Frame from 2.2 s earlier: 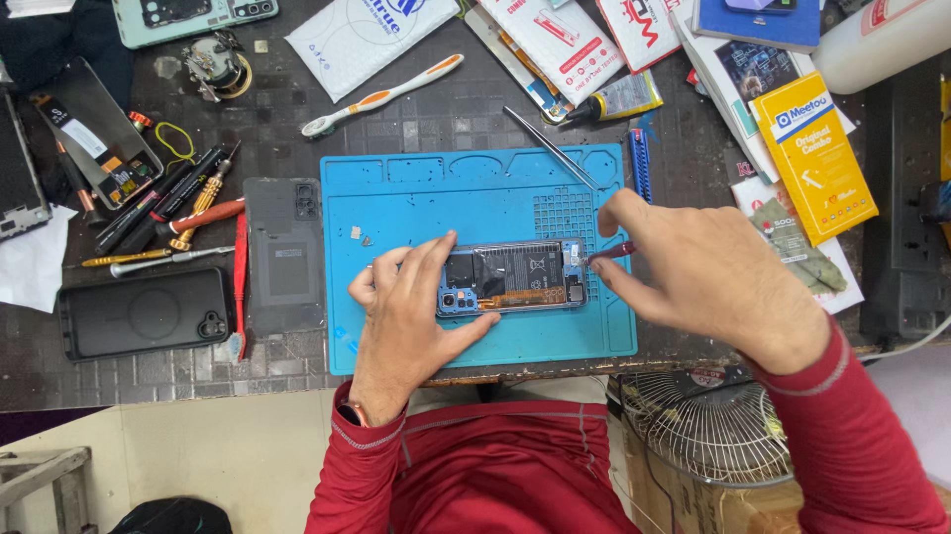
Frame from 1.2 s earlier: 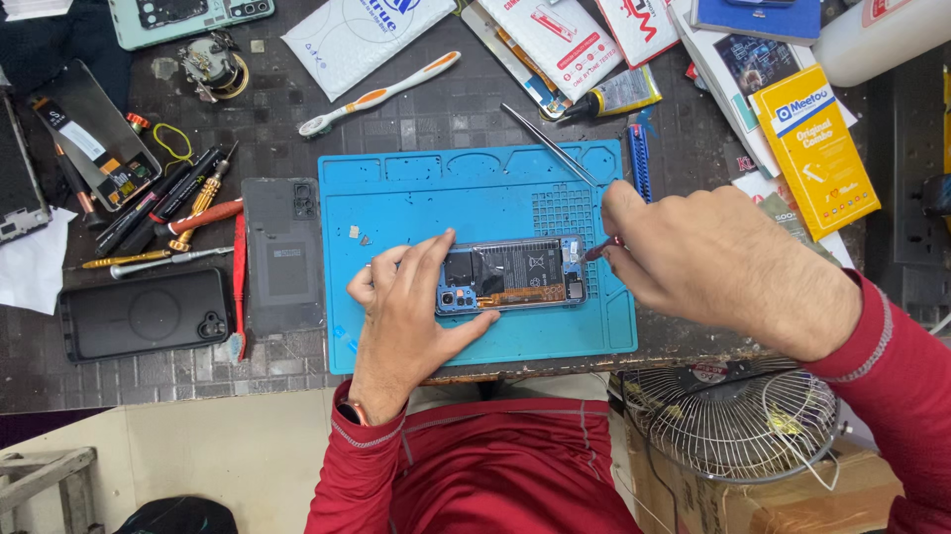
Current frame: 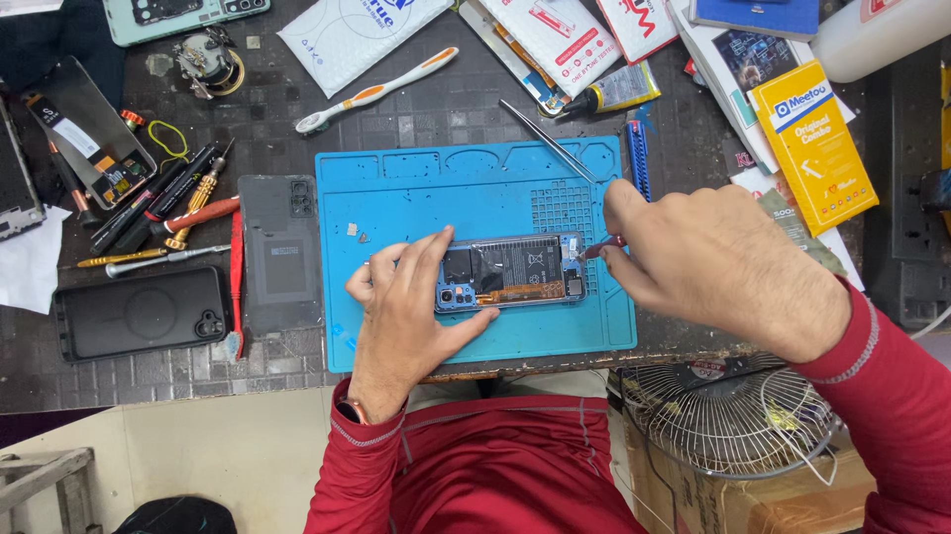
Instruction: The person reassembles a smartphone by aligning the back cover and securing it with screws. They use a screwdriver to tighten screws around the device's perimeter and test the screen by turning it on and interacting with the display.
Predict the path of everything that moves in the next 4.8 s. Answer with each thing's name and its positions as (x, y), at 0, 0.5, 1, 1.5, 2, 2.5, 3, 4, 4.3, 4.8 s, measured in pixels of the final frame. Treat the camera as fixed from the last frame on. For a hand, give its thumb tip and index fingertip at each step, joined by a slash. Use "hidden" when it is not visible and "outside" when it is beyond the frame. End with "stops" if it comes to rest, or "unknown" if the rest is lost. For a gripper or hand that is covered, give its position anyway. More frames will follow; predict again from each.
pink precision screwdriver: (609, 243) (610, 239) (497, 194) (435, 191) (370, 225) (369, 224) (425, 208) (641, 227) stops
left hand: (494, 317)/(444, 230) (494, 315)/(444, 229) (454, 316)/(421, 248) (344, 275)/(310, 247) (345, 278)/(318, 239) (350, 283)/(321, 238) (356, 283)/(323, 237) stops
right hand: (603, 249)/(638, 221) (609, 239)/(639, 217) (501, 196)/(504, 164) (416, 213)/(451, 138) (370, 246)/(359, 181) (371, 243)/(359, 178) (411, 225)/(444, 152) (605, 234)/(689, 189) (605, 235)/(689, 189) (600, 241)/(686, 204)

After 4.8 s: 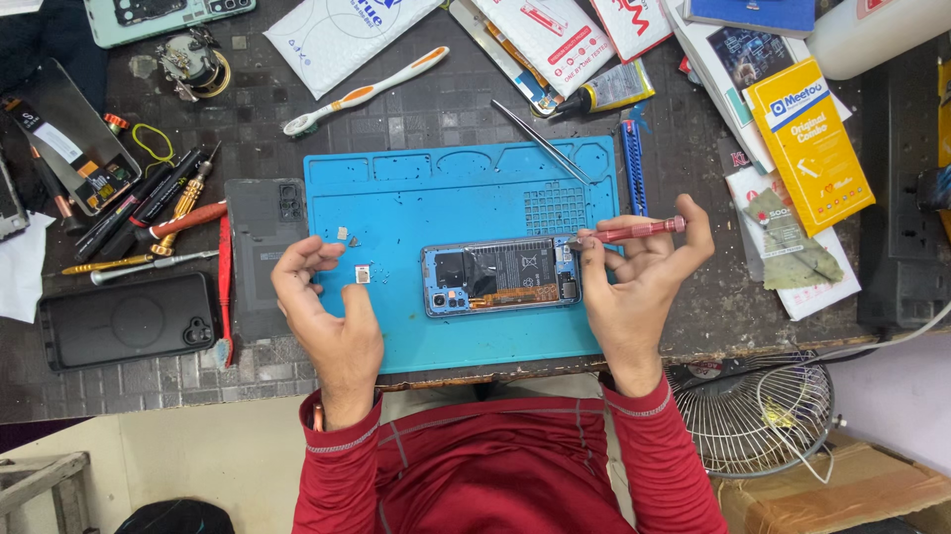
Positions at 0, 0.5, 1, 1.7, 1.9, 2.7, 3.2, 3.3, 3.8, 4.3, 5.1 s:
pink precision screwdriver: (633, 231) (571, 244) (561, 238) (567, 230) (568, 228) (568, 232) (567, 234) (570, 232) (584, 220) (572, 205) (375, 219)
left hand: (348, 288)/(317, 241) (346, 290)/(312, 242) (347, 289)/(312, 241) (345, 287)/(311, 239) (345, 288)/(312, 241) (343, 288)/(307, 240) (342, 287)/(307, 242) (342, 287)/(307, 242) (340, 291)/(305, 243) (332, 276)/(305, 246) (338, 273)/(309, 243)
right hand: (592, 241)/(676, 203) (560, 253)/(582, 218) (551, 242)/(560, 216) (561, 217)/(611, 202) (571, 222)/(597, 193) (565, 221)/(625, 205) (575, 225)/(610, 201) (567, 230)/(622, 213) (572, 230)/(619, 197) (570, 223)/(572, 179) (365, 243)/(359, 171)

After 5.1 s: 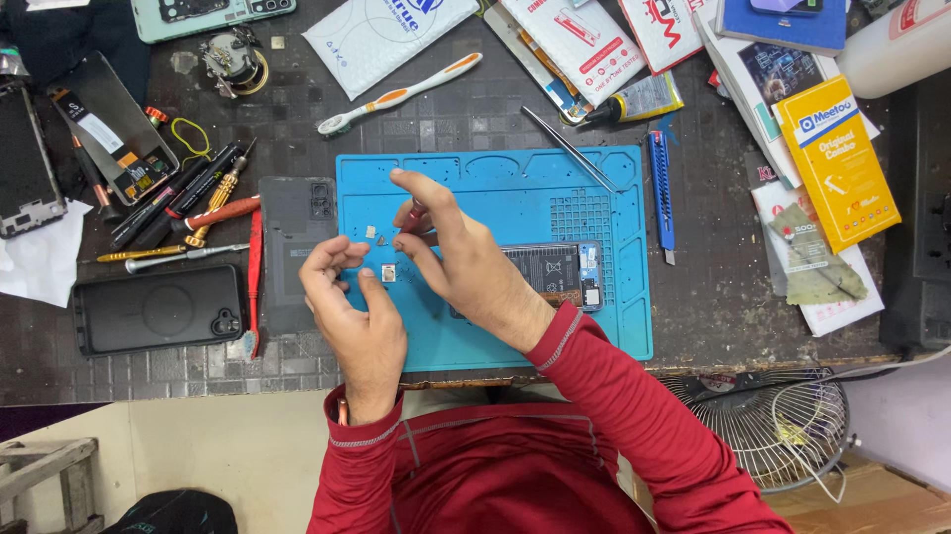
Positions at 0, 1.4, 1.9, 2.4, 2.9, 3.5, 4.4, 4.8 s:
pink precision screwdriver: (413, 220) (639, 279) (660, 292) (679, 312) (714, 264) (648, 234) (631, 232) (617, 238)
left hand: (369, 271)/(343, 240) (572, 306)/(565, 287) (568, 305)/(564, 294) (568, 302)/(570, 290) (557, 296)/(537, 247) (543, 333)/(521, 243) (542, 326)/(513, 236) (540, 325)/(513, 236)
right hand: (400, 243)/(402, 171) (636, 284)/(683, 231) (640, 294)/(715, 247) (632, 300)/(747, 290) (667, 255)/(790, 251) (621, 247)/(685, 206) (635, 242)/(665, 211) (635, 233)/(669, 214)

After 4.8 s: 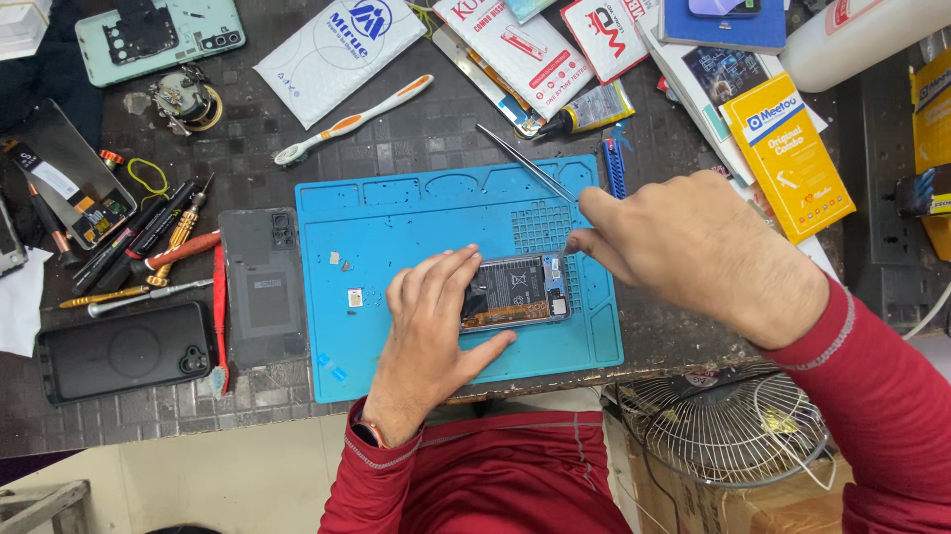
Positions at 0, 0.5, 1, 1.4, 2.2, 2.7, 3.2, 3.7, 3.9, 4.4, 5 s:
pink precision screwdriver: (572, 249) (580, 237) (571, 248) (578, 250) (591, 254) (597, 257) (603, 253) (612, 253) (615, 324) (598, 360) (599, 383)
left hand: (509, 340)/(473, 254) (509, 339)/(471, 255) (506, 333)/(469, 252) (503, 332)/(464, 253) (346, 284)/(336, 269) (334, 266)/(327, 257) (323, 256)/(314, 246) (339, 290)/(370, 307) (399, 312)/(431, 345) (458, 343)/(487, 372) (470, 335)/(503, 358)
right hand: (588, 243)/(620, 222) (573, 234)/(612, 207) (576, 236)/(633, 228) (566, 242)/(629, 227) (594, 263)/(607, 235) (604, 270)/(622, 241) (600, 264)/(618, 231) (582, 261)/(642, 210) (555, 344)/(698, 271) (530, 362)/(671, 313) (526, 368)/(643, 357)

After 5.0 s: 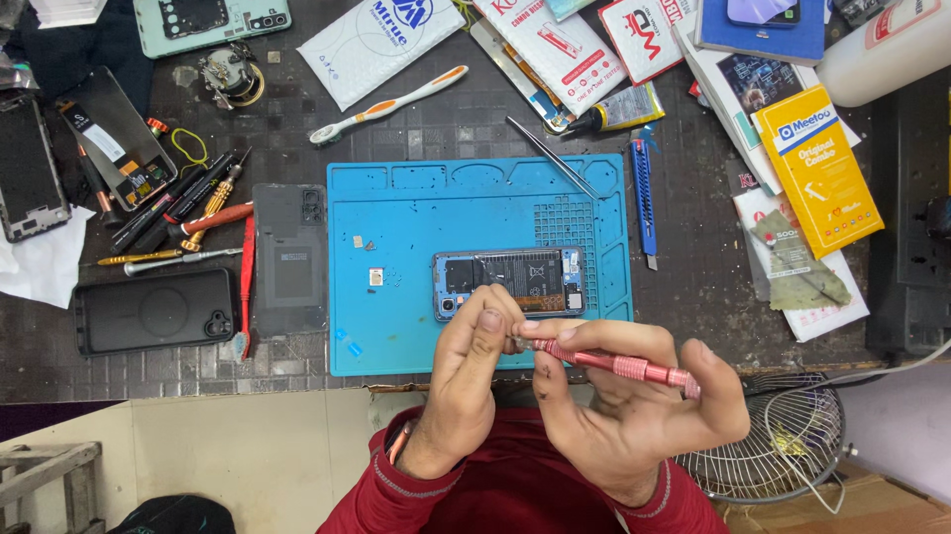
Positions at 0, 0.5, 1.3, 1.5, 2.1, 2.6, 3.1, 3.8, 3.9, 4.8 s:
pink precision screwdriver: (615, 363) (665, 322) (639, 310) (631, 313) (614, 308) (600, 308) (607, 301) (590, 310) (586, 308) (581, 299)
left hand: (489, 313)/(518, 340) (447, 294)/(503, 298) (422, 260)/(448, 278) (421, 261)/(448, 277) (419, 262)/(448, 280) (421, 264)/(448, 279) (507, 310)/(479, 258) (514, 325)/(498, 242) stops
right hand: (542, 349)/(662, 337) (606, 315)/(767, 309) (605, 313)/(680, 297) (598, 315)/(671, 301) (611, 325)/(629, 291) (615, 326)/(653, 305) (612, 316)/(632, 275) (588, 321)/(625, 300) (595, 319)/(620, 292) (585, 298)/(611, 271)

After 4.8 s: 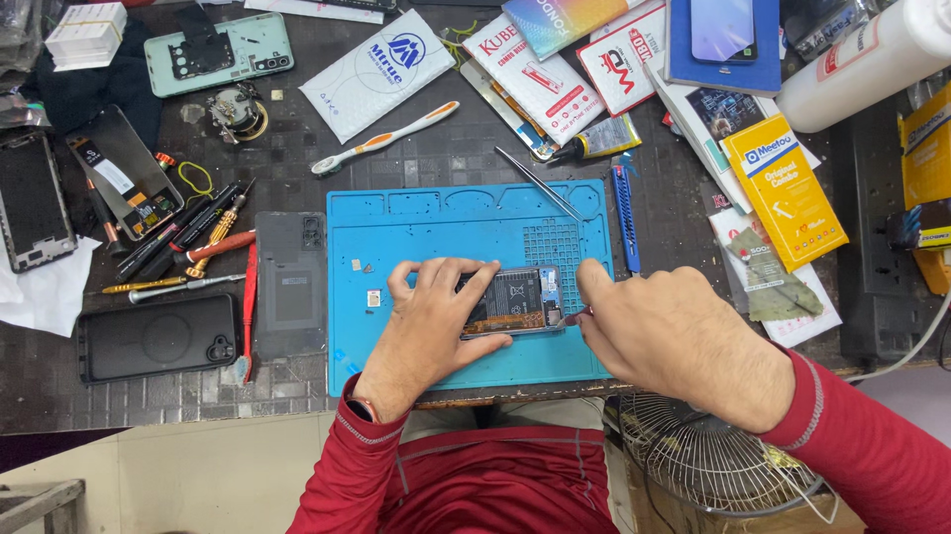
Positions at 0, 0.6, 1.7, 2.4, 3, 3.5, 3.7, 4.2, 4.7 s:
pink precision screwdriver: (574, 319) (611, 304) (670, 288) (608, 366) (616, 370) (623, 376) (624, 379) (643, 344) (598, 294)
left hand: (507, 345)/(495, 266) (384, 285)/(374, 265) (346, 301)/(349, 308) (493, 334)/(513, 360) (517, 336)/(519, 354) (523, 335)/(524, 353) (523, 335)/(522, 350) (475, 322)/(523, 325) (449, 305)/(475, 312)
right hand: (577, 318)/(600, 292) (607, 307)/(631, 302) (689, 292)/(687, 284) (560, 360)/(673, 341) (562, 364)/(670, 346) (570, 363)/(669, 353) (569, 363)/(664, 359) (600, 343)/(732, 322) (573, 304)/(634, 274)

